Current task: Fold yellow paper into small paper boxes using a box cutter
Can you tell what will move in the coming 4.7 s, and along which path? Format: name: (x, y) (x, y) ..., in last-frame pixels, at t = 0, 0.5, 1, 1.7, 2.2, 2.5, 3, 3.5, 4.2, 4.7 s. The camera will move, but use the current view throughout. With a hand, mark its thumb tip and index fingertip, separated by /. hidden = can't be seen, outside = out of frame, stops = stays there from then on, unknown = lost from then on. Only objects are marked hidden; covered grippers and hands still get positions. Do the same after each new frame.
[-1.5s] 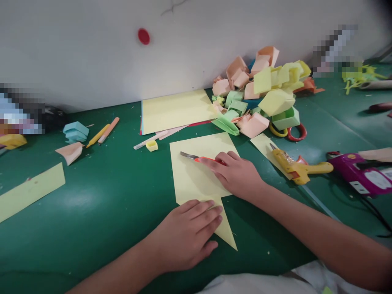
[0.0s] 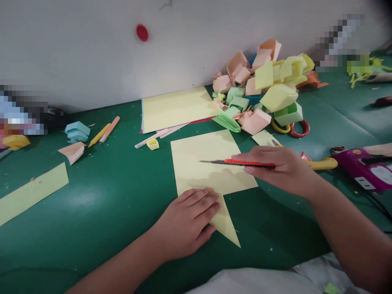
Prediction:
orange box cutter: (242, 163) (259, 179) (259, 179) (260, 179) (258, 180) (258, 180) (258, 181) (258, 180) (261, 182) (260, 172)
right hand: (247, 169)/(230, 159) (266, 183)/(249, 174) (266, 185)/(250, 175) (268, 185)/(250, 174) (267, 186)/(249, 176) (267, 186)/(249, 176) (267, 186)/(249, 176) (266, 187)/(249, 176) (269, 188)/(250, 177) (267, 179)/(251, 170)

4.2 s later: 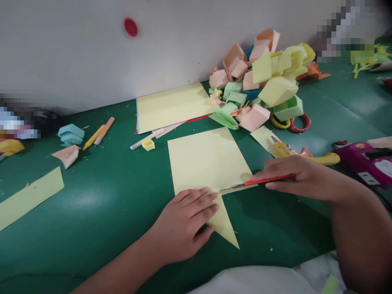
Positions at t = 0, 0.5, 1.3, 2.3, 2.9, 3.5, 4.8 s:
orange box cutter: (260, 181) (259, 172) (249, 157) (242, 159) stops
small folded yellow paper square: (219, 219) (219, 219) (219, 219) (212, 207) (214, 208) (212, 213) (207, 216)
left hand: (213, 226)/(220, 208) (213, 227)/(220, 208) (213, 230)/(222, 211) (215, 248)/(230, 227) (217, 248)/(231, 230) (195, 239)/(207, 213) (192, 227)/(191, 231)
right hand: (269, 187)/(249, 177) (266, 178)/(250, 169) (255, 163)/(238, 150) (198, 172)/(185, 158) (199, 168)/(186, 155) (199, 169)/(185, 157) (211, 213)/(206, 202)

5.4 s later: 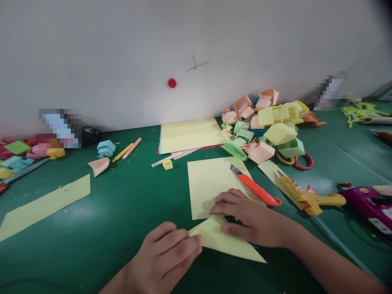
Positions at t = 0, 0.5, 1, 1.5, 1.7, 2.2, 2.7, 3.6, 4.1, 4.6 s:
small folded yellow paper square: (219, 237) (216, 218) (211, 214) (219, 222) (222, 217) (222, 223) (222, 220) (214, 221) (216, 223) (204, 226)
left hand: (195, 248)/(202, 247) (195, 231)/(200, 224) (192, 223)/(201, 217) (192, 223)/(199, 216) (192, 222)/(198, 218) (193, 225)/(200, 221) (191, 223)/(200, 219) (189, 231)/(202, 221) (192, 231)/(203, 228) (179, 216)/(184, 225)
right hand: (222, 229)/(211, 219) (220, 211)/(222, 213) (219, 212)/(228, 214) (221, 205)/(231, 208) (220, 196)/(227, 201) (225, 197)/(218, 197) (224, 211)/(214, 192) (222, 219)/(208, 186) (222, 211)/(214, 184) (219, 211)/(219, 212)

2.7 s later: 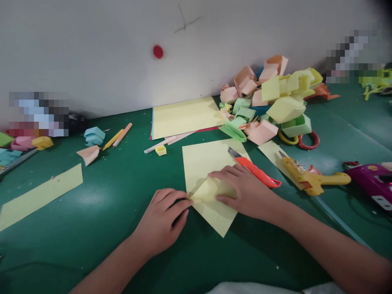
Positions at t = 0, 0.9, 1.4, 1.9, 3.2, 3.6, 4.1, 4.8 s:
small folded yellow paper square: (216, 204) (207, 206) (209, 208) (196, 211) (200, 191) (201, 193) (201, 196) (201, 198)
left hand: (184, 208)/(194, 203) (181, 217)/(194, 207) (184, 216)/(195, 214) (169, 203)/(176, 212) (178, 183)/(181, 172) (179, 182)/(186, 182) (181, 188)/(190, 188) (180, 188)/(194, 185)
right hand: (218, 195)/(209, 176) (216, 203)/(201, 171) (215, 196)/(207, 168) (212, 195)/(212, 197) (219, 179)/(219, 183) (223, 181)/(211, 180) (222, 187)/(202, 188) (225, 191)/(197, 198)

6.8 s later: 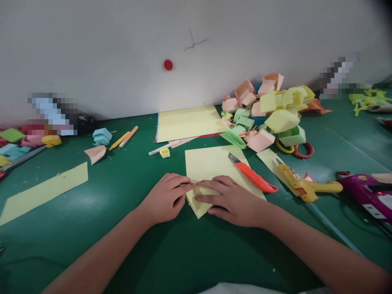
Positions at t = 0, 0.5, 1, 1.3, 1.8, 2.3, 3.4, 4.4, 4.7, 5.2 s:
left hand: (184, 193)/(198, 187) (192, 208)/(202, 194) (194, 206)/(201, 192) (193, 205)/(201, 190) (192, 206)/(201, 190) (191, 204)/(200, 192) (190, 202)/(198, 193) (188, 204)/(196, 193) (184, 209)/(195, 192) (177, 203)/(181, 182)
right hand: (210, 211)/(196, 200) (210, 212)/(199, 204) (210, 211)/(195, 205) (209, 212)/(194, 207) (209, 213)/(195, 209) (210, 215)/(195, 212) (212, 219)/(197, 217) stops

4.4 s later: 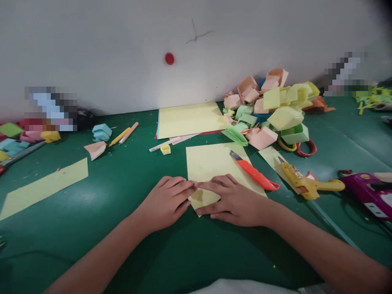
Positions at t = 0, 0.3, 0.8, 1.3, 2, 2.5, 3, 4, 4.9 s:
small folded yellow paper square: (203, 197) (202, 197) (201, 196) (201, 197) (200, 199) (200, 204) (206, 186) (209, 177) (210, 175)
left hand: (189, 200)/(197, 190) (185, 206)/(196, 189) (178, 200)/(182, 179) (179, 200)/(186, 189) (181, 199)/(185, 184) (180, 198)/(182, 197) (196, 203)/(195, 198) (205, 191)/(201, 204) (202, 193)/(202, 197)
right hand: (213, 216)/(197, 214) (213, 216)/(198, 214) (213, 215)/(198, 214) (213, 216)/(197, 213) (212, 216)/(198, 215) (214, 217)/(201, 216) (216, 187)/(210, 169) (216, 180)/(214, 167) (219, 179)/(217, 163)

